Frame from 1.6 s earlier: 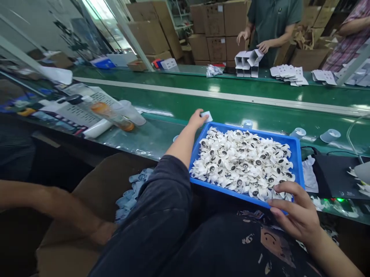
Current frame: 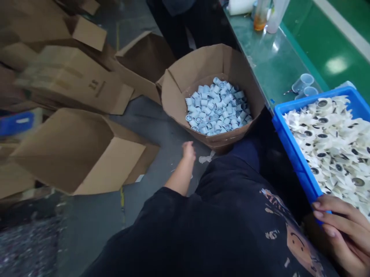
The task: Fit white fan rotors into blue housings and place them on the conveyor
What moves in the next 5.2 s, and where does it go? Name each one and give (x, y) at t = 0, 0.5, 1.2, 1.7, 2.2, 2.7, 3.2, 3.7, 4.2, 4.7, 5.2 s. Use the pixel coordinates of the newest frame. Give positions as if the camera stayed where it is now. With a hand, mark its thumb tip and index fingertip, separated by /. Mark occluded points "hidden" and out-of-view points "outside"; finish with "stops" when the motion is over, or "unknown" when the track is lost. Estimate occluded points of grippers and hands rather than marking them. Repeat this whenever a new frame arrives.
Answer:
cardboard box of blue housings: (213, 99) (213, 99) (210, 89) (209, 88) (210, 89) (212, 87) (202, 86) (207, 77) stops
strip of packing tape: hidden hidden hidden hidden hidden hidden (204, 134) (193, 123) (207, 122) (210, 118) (215, 117)
left hand: (196, 137)/(194, 137) (205, 138)/(208, 139) (203, 141)/(207, 143) (203, 145)/(203, 145) (214, 124)/(211, 129) (216, 126)/(211, 130) (217, 117)/(214, 115) (189, 108)/(188, 106) (205, 122)/(203, 122) (201, 115)/(196, 116) (197, 116)/(193, 118)
right hand: (322, 223)/(312, 222) (234, 154)/(233, 147) (213, 130)/(218, 127) (216, 131)/(219, 128) (212, 146)/(210, 138) (204, 146)/(207, 141) (207, 150)/(210, 147) (197, 139)/(200, 136) (198, 138)/(201, 135) (208, 134)/(209, 130) (224, 129)/(227, 127)

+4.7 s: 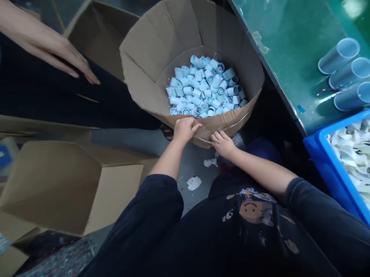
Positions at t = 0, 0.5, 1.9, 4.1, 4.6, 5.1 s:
cardboard box of blue housings: (194, 73) (198, 75) (199, 100) (187, 120) (186, 105) (185, 110)
strip of packing tape: (214, 134) (215, 132) (159, 95) outside stops
left hand: (200, 124)/(194, 126) (196, 128)/(192, 131) (193, 116)/(190, 108) (210, 188)/(209, 180) (227, 150)/(224, 148) (229, 150)/(228, 147)
right hand: (214, 148)/(214, 142) (233, 140)/(235, 134) (218, 141)/(219, 136) (227, 187)/(226, 180) (240, 178)/(235, 174) (244, 154)/(242, 148)

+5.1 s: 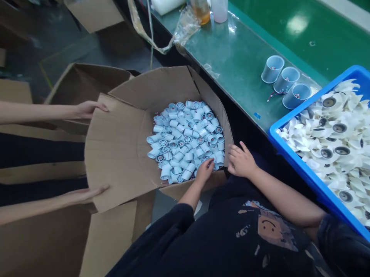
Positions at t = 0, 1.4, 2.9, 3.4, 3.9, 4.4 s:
cardboard box of blue housings: (165, 137) (182, 127) (170, 150) (182, 138) (188, 139) (188, 139)
left hand: (218, 164)/(216, 160) (241, 138)/(239, 134) (215, 172)/(212, 168) (232, 153)/(228, 150) (216, 135)/(213, 133) (233, 130)/(211, 110)
right hand: (228, 165)/(225, 159) (247, 164)/(247, 160) (260, 184)/(254, 178) (284, 192)/(277, 188) unknown

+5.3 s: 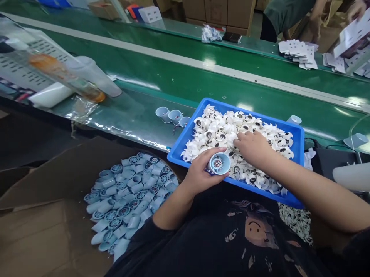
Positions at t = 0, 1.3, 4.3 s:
blue housing: (219, 164) (227, 177) hidden
left hand: (228, 172)/(224, 152) (230, 187)/(229, 173) unknown
right hand: (241, 145)/(238, 147) (218, 187)/(222, 187) (237, 159)/(228, 153)

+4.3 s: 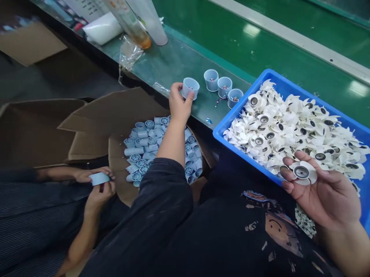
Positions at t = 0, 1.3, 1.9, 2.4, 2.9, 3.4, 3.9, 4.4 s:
white fan rotor: (302, 172) hidden (281, 199) (287, 202) (279, 189) (272, 178) (265, 166) hidden
blue housing: hidden (193, 154) (273, 193) (277, 198) (275, 209) (271, 211) (264, 168) (274, 188)
right hand: (315, 167)/(299, 154) (316, 172)/(311, 173) (290, 205)/(282, 194) (291, 208)/(282, 197) (278, 208)/(276, 205) (276, 215)/(270, 211) (346, 197)/(294, 156) (285, 161)/(274, 163)

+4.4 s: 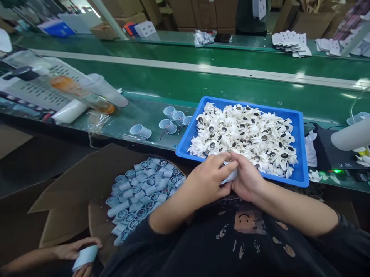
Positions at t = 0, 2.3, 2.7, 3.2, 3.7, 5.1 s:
blue housing: hidden hidden hidden (165, 178) (222, 192) (230, 187)
white fan rotor: hidden hidden hidden (254, 152) (226, 192) (233, 189)
left hand: (233, 176)/(235, 162) (189, 180)/(186, 178) unknown
right hand: (233, 149)/(222, 154) (260, 143)/(262, 140) (258, 142)/(265, 143) (257, 154)/(253, 149) (230, 193)/(224, 190) (241, 212)/(232, 182)

